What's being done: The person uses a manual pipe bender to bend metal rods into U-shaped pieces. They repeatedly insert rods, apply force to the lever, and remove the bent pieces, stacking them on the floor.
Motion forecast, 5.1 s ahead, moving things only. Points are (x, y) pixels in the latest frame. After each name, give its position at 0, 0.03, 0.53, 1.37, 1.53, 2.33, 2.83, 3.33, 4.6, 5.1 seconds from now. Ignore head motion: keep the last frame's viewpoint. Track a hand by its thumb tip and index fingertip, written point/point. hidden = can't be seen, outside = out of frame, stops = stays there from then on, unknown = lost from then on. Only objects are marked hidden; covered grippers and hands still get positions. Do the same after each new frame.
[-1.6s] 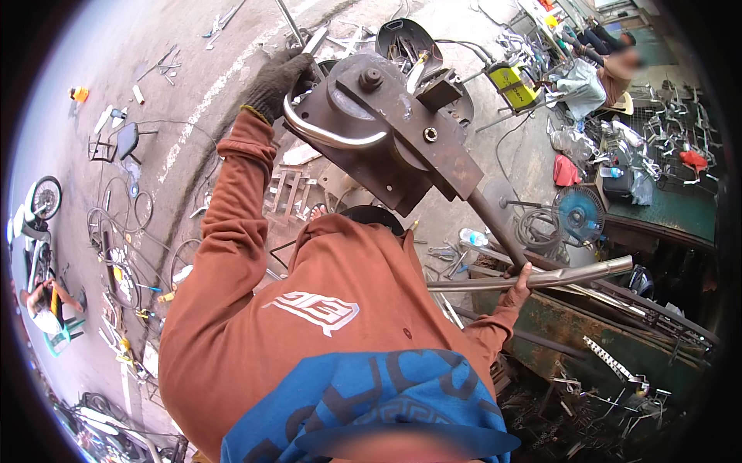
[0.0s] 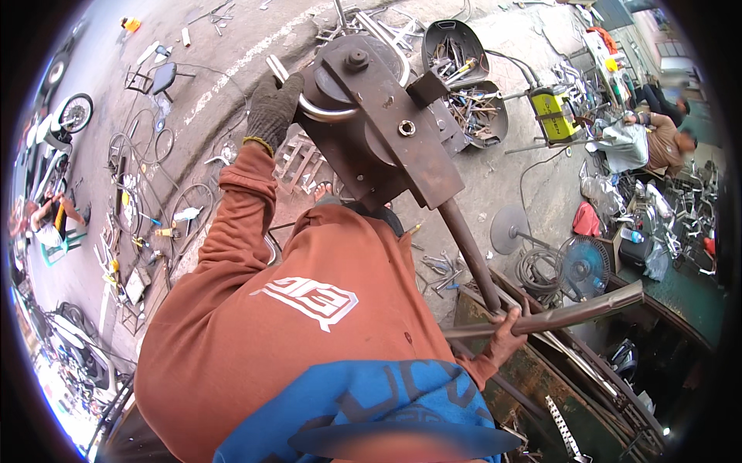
long steel extension pipe: (533, 324) (538, 328) (512, 414) (120, 243) (123, 251) (163, 120) (224, 49) (250, 46) (259, 32) (232, 42)
U-shaped shiny metal tube: (325, 116) (325, 116) (315, 118) (315, 118) (315, 118) (322, 105) (347, 127) stops
left hand: (297, 77)/(292, 86) (297, 78)/(290, 87) (241, 93)/(248, 93) (102, 238)/(104, 212) (105, 305)/(107, 288) (100, 156)/(108, 155) (177, 25)/(179, 31) (201, 15)/(204, 22) (217, 12)/(228, 15) (199, 24)/(205, 32)

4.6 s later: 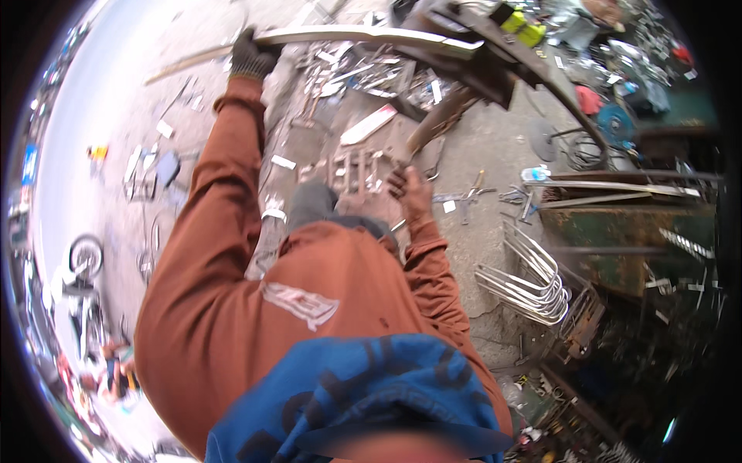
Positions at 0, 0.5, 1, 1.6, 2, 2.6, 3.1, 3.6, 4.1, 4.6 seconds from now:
long steel extension pipe: (304, 34) (301, 34) (246, 54) (243, 54) (229, 65) (286, 65) (232, 146) (186, 272) (287, 312) (298, 290)
U-shaped shiny metal tube: (475, 46) (475, 46) (475, 46) (455, 44) (428, 43) (414, 37) (420, 41) (426, 45) (431, 49) (472, 53)
left hand: (250, 29)/(264, 28) (252, 29)/(265, 33) (172, 95)/(186, 93) (183, 77)/(189, 60) (166, 92)/(168, 80) (174, 84)/(169, 76) (173, 80)/(178, 84) (206, 84)/(203, 87) outside outside
right hand: (409, 166)/(401, 163) (247, 115)/(252, 100) (182, 62)/(180, 69) (187, 60)/(187, 64) (174, 76)/(173, 79) (167, 75)/(172, 81) (201, 111)/(200, 109) (177, 288)/(184, 283) (297, 284)/(297, 286) (282, 258)/(278, 271)

